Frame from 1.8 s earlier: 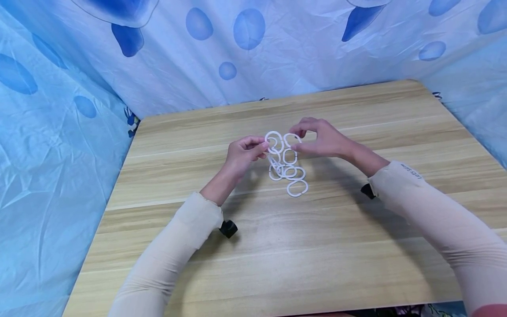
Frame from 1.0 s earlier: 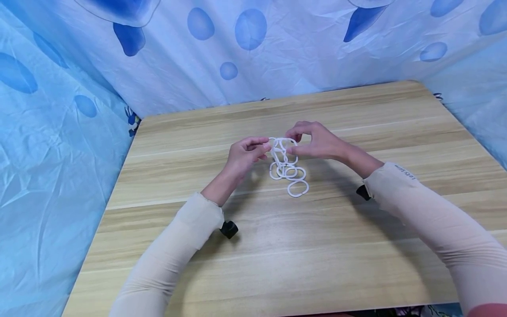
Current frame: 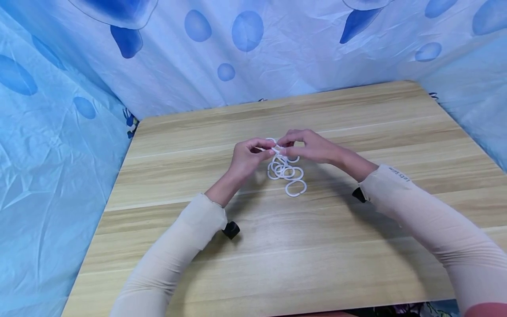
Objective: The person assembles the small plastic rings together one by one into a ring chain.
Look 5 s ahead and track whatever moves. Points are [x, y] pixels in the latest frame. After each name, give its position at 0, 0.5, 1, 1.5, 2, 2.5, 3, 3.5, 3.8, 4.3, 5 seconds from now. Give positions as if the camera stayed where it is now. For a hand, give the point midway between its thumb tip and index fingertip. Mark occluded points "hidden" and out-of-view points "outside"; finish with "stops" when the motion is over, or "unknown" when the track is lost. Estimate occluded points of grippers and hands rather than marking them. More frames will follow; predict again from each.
white plastic ring: [281, 149] [270, 146] [266, 146] [267, 146] [268, 147] [269, 146] [273, 148] [278, 151] hidden hidden hidden
white plastic ring: [292, 155] [292, 155] [292, 155] [292, 155] [292, 154] [295, 155] [292, 132] [273, 135] [268, 141] [274, 143] [274, 148]
left hand: [271, 148] [258, 147] [255, 147] [256, 147] [257, 147] [258, 147] [262, 148] [266, 149] [265, 150] [262, 147] [263, 146]
right hand: [275, 148] [298, 137] [299, 139] [288, 153] [287, 156] [290, 155] [286, 133] [266, 136] [260, 141] [268, 144] [267, 148]

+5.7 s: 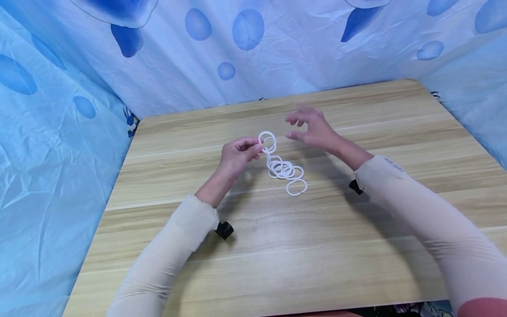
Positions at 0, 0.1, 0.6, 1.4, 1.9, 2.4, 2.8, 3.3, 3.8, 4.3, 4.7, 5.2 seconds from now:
white plastic ring: [269, 144] [269, 144] [269, 144] [269, 143] [272, 140] [283, 127] [281, 125] [276, 128] [273, 130] [270, 134] [268, 137] [265, 136]
right hand: [282, 127] [281, 131] [277, 135] [265, 145] [272, 144] [277, 128] [276, 125] [271, 127] [267, 129] [264, 132] [263, 134] [279, 134]

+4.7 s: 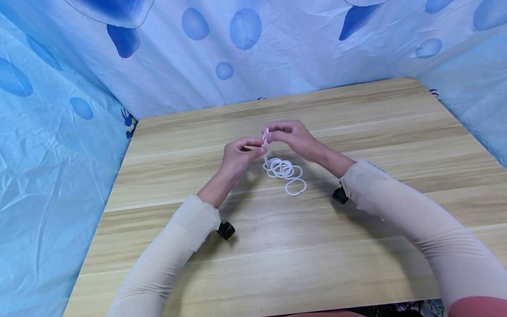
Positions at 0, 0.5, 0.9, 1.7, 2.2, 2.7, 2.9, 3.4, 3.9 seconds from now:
white plastic ring: [295, 187] [295, 187] [295, 187] [295, 187] [295, 187] [300, 183] [303, 179] [305, 178] [305, 149]
right hand: [261, 134] [277, 134] [289, 144] [292, 183] [291, 189] [295, 186] [296, 182] [299, 179] [298, 148]

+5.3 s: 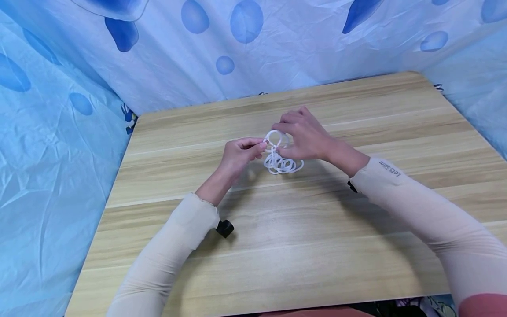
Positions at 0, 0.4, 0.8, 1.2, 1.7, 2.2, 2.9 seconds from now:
white plastic ring: [278, 140] [280, 141] [279, 143] [277, 146] [273, 137] [268, 133] [268, 132]
right hand: [271, 140] [273, 141] [271, 146] [270, 147] [295, 134] [297, 151] [292, 167]

